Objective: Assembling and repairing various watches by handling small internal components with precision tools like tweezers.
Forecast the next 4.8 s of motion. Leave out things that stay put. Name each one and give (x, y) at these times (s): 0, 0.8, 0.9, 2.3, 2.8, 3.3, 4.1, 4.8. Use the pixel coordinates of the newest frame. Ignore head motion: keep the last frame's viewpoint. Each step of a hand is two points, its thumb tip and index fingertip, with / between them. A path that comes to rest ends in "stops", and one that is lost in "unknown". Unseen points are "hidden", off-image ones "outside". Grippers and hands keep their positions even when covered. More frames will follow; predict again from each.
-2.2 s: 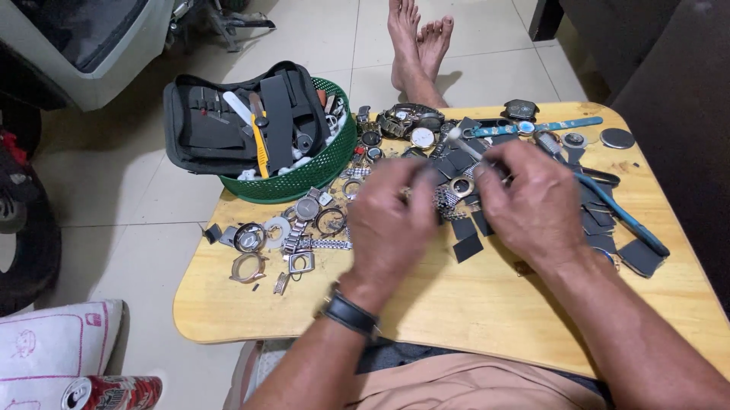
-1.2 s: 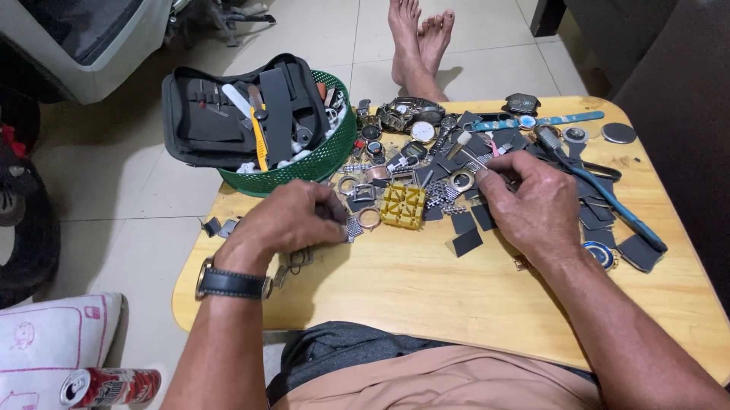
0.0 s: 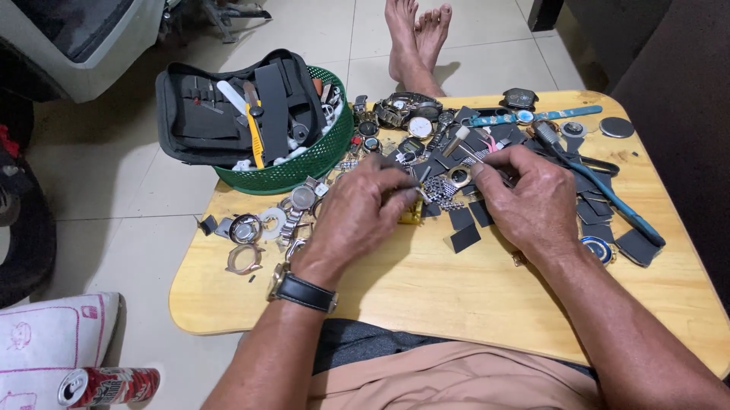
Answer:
small watchmaker's hammer: (472, 155) (476, 194) (477, 188) (482, 170) (502, 171) (505, 163) (424, 157) (423, 163)
yellow watch band holder block: (412, 211) (436, 228) (440, 230) (445, 225) (450, 226) (453, 220) (444, 216) (439, 207)
left hand: (405, 197)/(414, 191) (427, 204)/(426, 202) (434, 207)/(429, 206) (430, 209)/(435, 201) (440, 202)/(431, 209) (447, 216)/(442, 220) (439, 214)/(433, 211) (423, 214)/(420, 204)
right hand: (487, 172)/(487, 164) (462, 217)/(482, 205) (465, 199)/(485, 193) (484, 181)/(490, 182) (499, 177)/(522, 166) (498, 167)/(513, 170) (425, 172)/(429, 169) (427, 179)/(431, 172)

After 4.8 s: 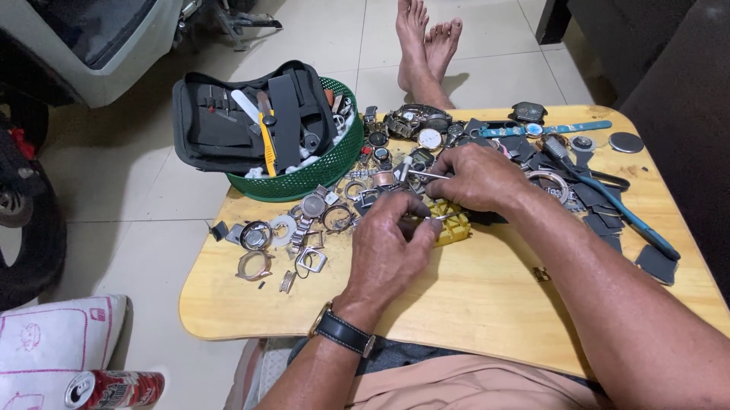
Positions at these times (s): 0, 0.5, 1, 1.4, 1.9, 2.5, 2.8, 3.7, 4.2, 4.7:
small watchmaker's hammer: (431, 175) (469, 152) (487, 159) (488, 161) (488, 175) (491, 177) (490, 179) (482, 199) (485, 195) (494, 191)
left hand: (431, 227)/(428, 217) (431, 221)/(435, 215) (453, 212)/(455, 201) (447, 196)/(452, 197) (449, 201)/(454, 203) (451, 205)/(461, 200) (453, 208)/(460, 202) (453, 214)/(459, 210) (450, 206)/(454, 206) (449, 211)/(453, 209)
right hand: (435, 192)/(439, 184) (470, 178)/(468, 178) (466, 189)/(467, 187) (498, 174)/(490, 175) (501, 187)/(496, 190) (511, 185)/(498, 189) (504, 189)/(497, 186) (501, 202)/(495, 200) stops

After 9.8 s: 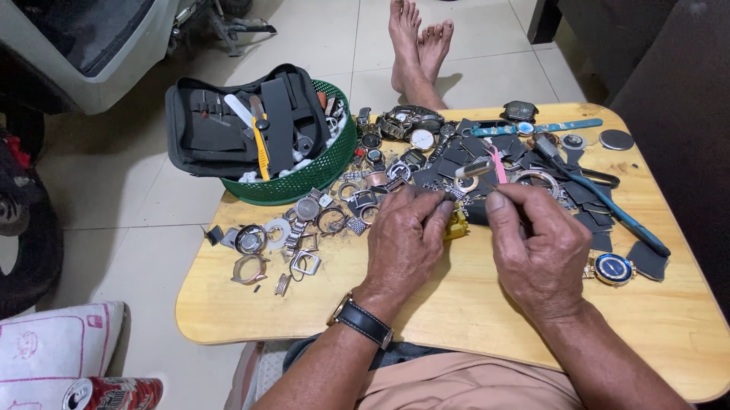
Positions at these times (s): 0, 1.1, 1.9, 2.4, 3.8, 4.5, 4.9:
small watchmaker's hammer: (487, 184) (470, 201) (478, 192) (481, 188) (456, 217) (456, 209) (459, 207)
yellow watch band holder block: (456, 223) (455, 223) (453, 218) (456, 221) (443, 224) (433, 222) (433, 224)
silver metal watch band: hidden hidden hidden hidden hidden (409, 221) (418, 196)
left hand: (445, 209)/(449, 201) (446, 211)/(451, 203) (436, 203)/(440, 198) (443, 204)/(445, 199) (415, 222)/(422, 208) (408, 238)/(410, 212) (394, 193)/(394, 172)
right hand: (496, 194)/(492, 193) (491, 205)/(486, 208) (492, 202)/(489, 200) (490, 196)/(489, 192) (478, 221)/(471, 214) (456, 217)/(464, 208) (449, 219)/(463, 206)

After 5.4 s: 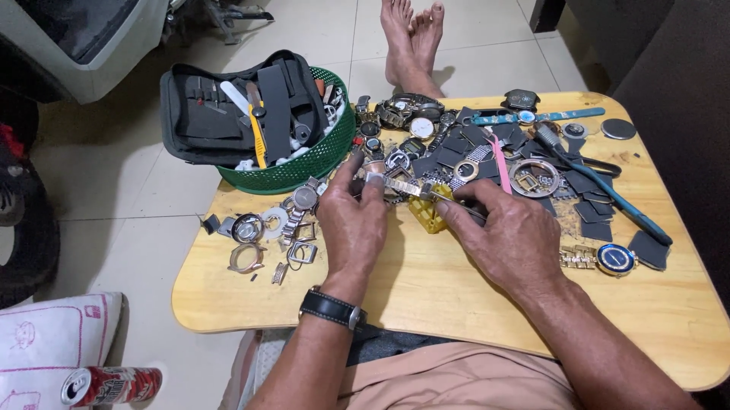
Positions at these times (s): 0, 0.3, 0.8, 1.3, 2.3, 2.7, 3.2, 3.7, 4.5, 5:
small watchmaker's hammer: (452, 203) (471, 173) (472, 186) (461, 196) (463, 186) (461, 187) (460, 189) (460, 190) (463, 188) (463, 184)
yellow watch band holder block: (430, 210) (441, 209) stops
left hand: (372, 178)/(363, 154) (412, 179)/(401, 166) (421, 209)/(408, 167) (420, 210)/(407, 167) (425, 205)/(426, 200) stops
right hand: (450, 208)/(458, 197) (477, 180)/(477, 184) (480, 196)/(474, 201) (475, 202)/(475, 205) (479, 196)/(474, 200) stops

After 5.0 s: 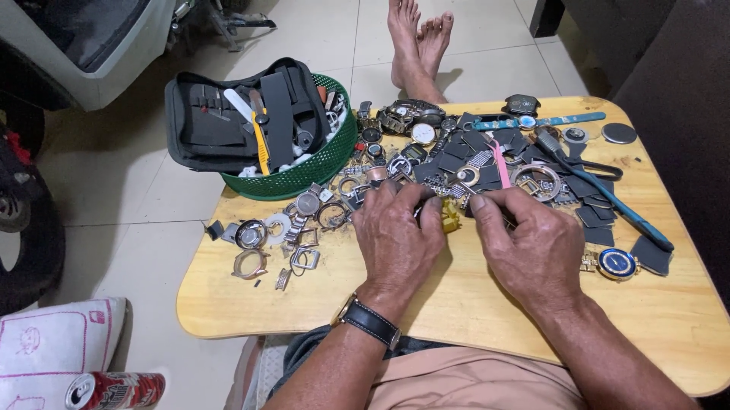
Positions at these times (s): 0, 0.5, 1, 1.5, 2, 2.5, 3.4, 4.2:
thin metal pin punch: hidden hidden hidden hidden (427, 194) hidden hidden (400, 196)
left hand: (434, 206)/(433, 200) (432, 203)/(431, 198) (431, 203)/(431, 198) (426, 214)/(424, 211) (411, 190)/(417, 187) (436, 207)/(427, 190) (431, 216)/(430, 209) (406, 197)/(406, 179)

